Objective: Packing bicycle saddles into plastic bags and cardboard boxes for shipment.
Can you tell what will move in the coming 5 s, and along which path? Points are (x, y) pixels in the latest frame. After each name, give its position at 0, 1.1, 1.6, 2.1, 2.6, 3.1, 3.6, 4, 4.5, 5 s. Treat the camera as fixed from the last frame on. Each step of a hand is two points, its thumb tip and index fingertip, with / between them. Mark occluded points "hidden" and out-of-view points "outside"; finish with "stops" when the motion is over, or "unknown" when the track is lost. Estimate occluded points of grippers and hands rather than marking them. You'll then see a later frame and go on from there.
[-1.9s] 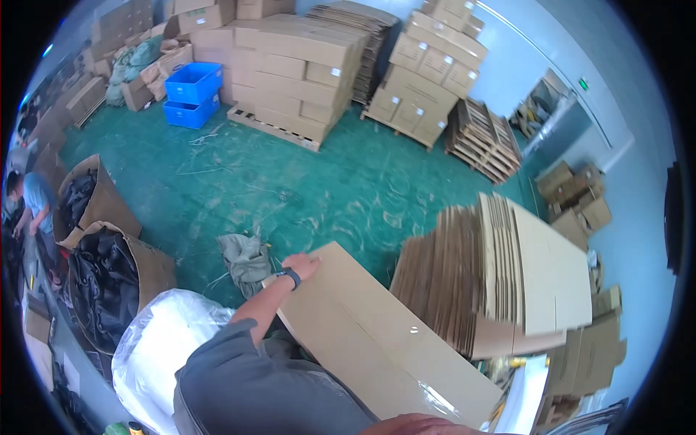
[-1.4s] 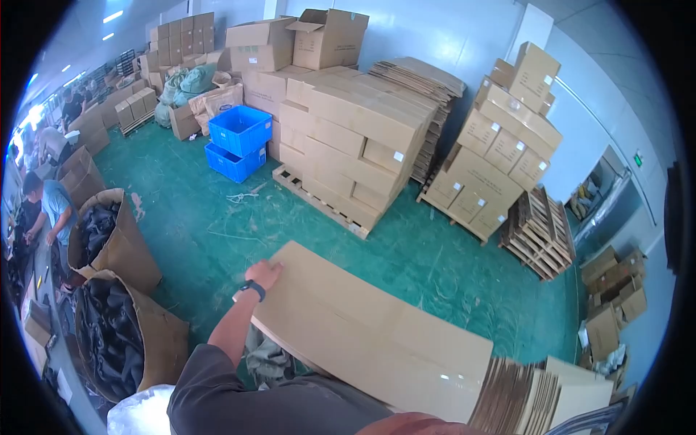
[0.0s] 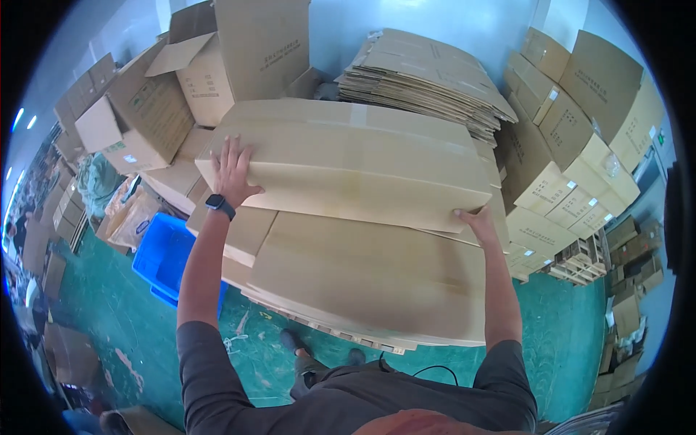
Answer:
long sealed cardboard box: (346, 161) (359, 114) (362, 115) (367, 120) (367, 120) hidden hidden hidden hidden hidden
left hand: (258, 190)/(251, 146) (264, 131)/(251, 120) (261, 129)/(255, 125) (279, 197)/(279, 190) outside unknown
right hand: (458, 207)/(468, 188) (436, 168)/(457, 162) (422, 173)/(441, 172) (360, 378)/(363, 363) outside outside unknown

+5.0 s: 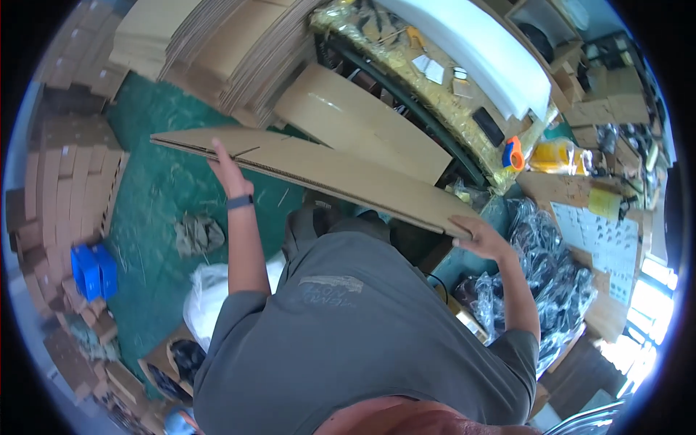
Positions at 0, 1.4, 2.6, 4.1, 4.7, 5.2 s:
long foldable cardboard carton: (321, 174) (364, 163) (370, 156) (359, 156) (358, 142) (344, 141)
blue and orange tape dispenser: (512, 153) (512, 153) (512, 153) (348, 218) (371, 230) (287, 164)
left hand: (211, 142)/(220, 140) (262, 80)/(259, 73) (332, 145)/(335, 112) (360, 144)/(370, 103) (342, 154)/(340, 145) (242, 142)/(255, 128)
right hand: (460, 243)/(454, 218) (493, 198)/(503, 182) (491, 138)/(498, 136) (343, 234)/(357, 226) (371, 240)/(383, 222) (323, 193)/(307, 164)

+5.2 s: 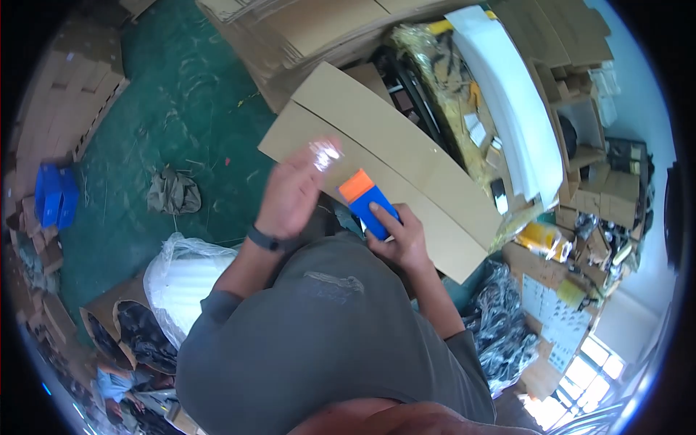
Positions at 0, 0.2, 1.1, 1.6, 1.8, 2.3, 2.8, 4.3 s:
long foldable cardboard carton: (381, 169) (381, 169) (394, 180) (407, 197) (414, 197) (417, 189) (447, 200) (458, 261)
blue and orange tape dispenser: (368, 202) (337, 131) (466, 220) (498, 264) (473, 246) (518, 216) stops
left hand: (314, 151)/(327, 138) (273, 92)/(277, 89) (337, 104)/(316, 85) (428, 168)/(417, 141) (426, 165)/(416, 135) (324, 106)/(294, 87) (281, 47)/(303, 50) (365, 366)/(366, 361)
right hand: (375, 230)/(376, 202) (349, 158)/(343, 133) (465, 231)/(464, 217) (494, 274)/(494, 262) (467, 253)/(468, 244) (506, 223)/(512, 217) (499, 340)/(500, 325) (340, 396)/(328, 406)

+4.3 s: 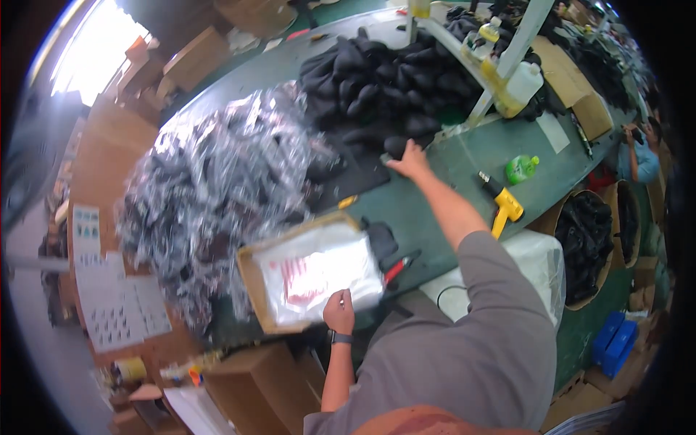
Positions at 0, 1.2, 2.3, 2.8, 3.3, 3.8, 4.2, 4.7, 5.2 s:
black bicycle saddle: (396, 146) (412, 225) (285, 221) hidden hidden hidden hidden hidden hidden
black bicycle saddle: hidden hidden hidden (364, 128) (335, 138) (353, 250) (418, 270) (412, 265) (344, 249)
clear plastic bag with red print: (318, 276) (320, 275) (279, 237) hidden hidden hidden hidden hidden hidden
left hand: (347, 291)/(345, 292) (349, 264)/(349, 265) (299, 298)/(302, 297) (184, 231)/(183, 230) (333, 242)/(324, 226) (309, 195)/(311, 188) (357, 258)/(346, 257) (359, 255)/(353, 256) (300, 263)/(303, 258)
right hand: (394, 164)/(415, 141) (414, 246)/(437, 227) (324, 258)/(326, 220) (347, 147)/(339, 131) (381, 158)/(386, 152) (377, 283)/(369, 320) (403, 314)/(418, 290) (403, 298)/(419, 281) (351, 276)/(352, 258)

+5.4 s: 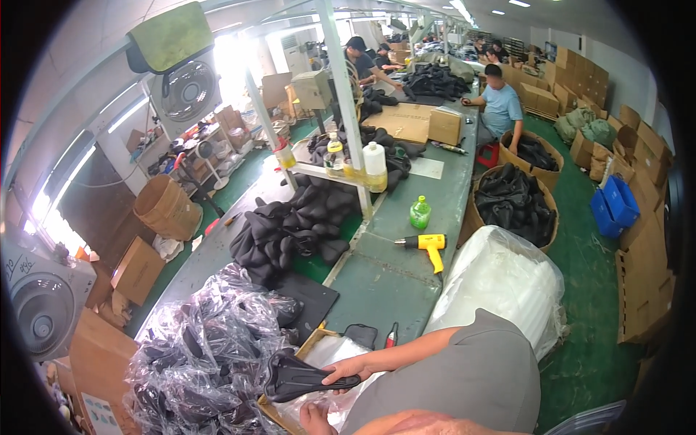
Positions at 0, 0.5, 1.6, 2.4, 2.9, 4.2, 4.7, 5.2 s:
black bicycle saddle: (333, 250) (333, 250) (332, 253) (351, 294) (348, 318) (315, 373) (313, 362) (199, 343)
clear plastic bag with red print: (321, 409) (313, 395) (227, 338) hidden hidden hidden hidden hidden
clear plastic bag with red print: hidden hidden (330, 391) (330, 391) (330, 391) (312, 403) (261, 360) (206, 357)
left hand: (310, 408)/(312, 403) (263, 386)/(270, 387) (242, 367)/(219, 368) (343, 370)/(338, 361) (392, 321)/(377, 300) (337, 392)/(342, 388) (265, 371)/(268, 372) (205, 391)/(203, 389)
right hand: (324, 381)/(319, 381) (351, 363)/(319, 343) (340, 259)/(328, 249) (364, 292)/(367, 280) (400, 314)/(387, 352) (333, 374)/(336, 376) (339, 357)/(310, 328) (285, 254)/(297, 250)

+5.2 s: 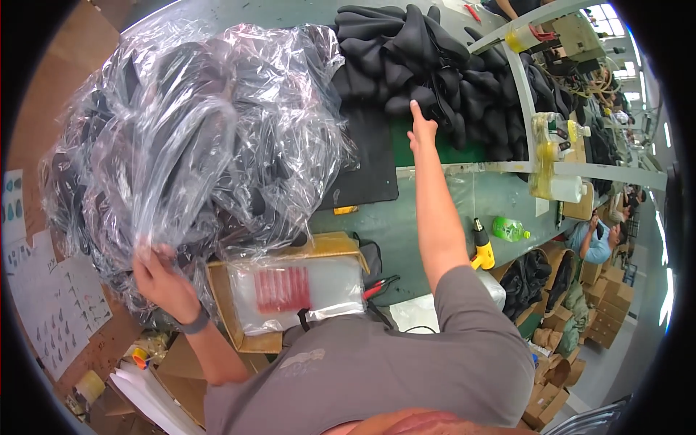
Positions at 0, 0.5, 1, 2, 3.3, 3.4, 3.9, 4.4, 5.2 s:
black bicycle saddle: (411, 102) (432, 212) (423, 281) (437, 380) (333, 292) (306, 303) (337, 316) (106, 197) hidden
clear plastic bag with red print: (294, 290) (294, 290) (294, 290) (294, 290) (271, 308) (266, 317) (285, 323) (115, 203) hidden
left hand: (147, 247)/(143, 233) (374, 283)/(375, 249) (423, 399)/(439, 375) (345, 280)/(344, 277) (282, 316)/(287, 312) (305, 329)/(307, 324) (285, 345)/(290, 342) (135, 252)/(130, 223) (338, 304)/(343, 277)
right hand: (410, 102)/(421, 110) (471, 201)/(464, 187) (435, 331)/(411, 310) (447, 394)/(398, 399) (340, 326)/(337, 298) (332, 334)/(322, 315) (364, 326)/(378, 292) (370, 160)/(402, 128) (392, 320)/(432, 296)

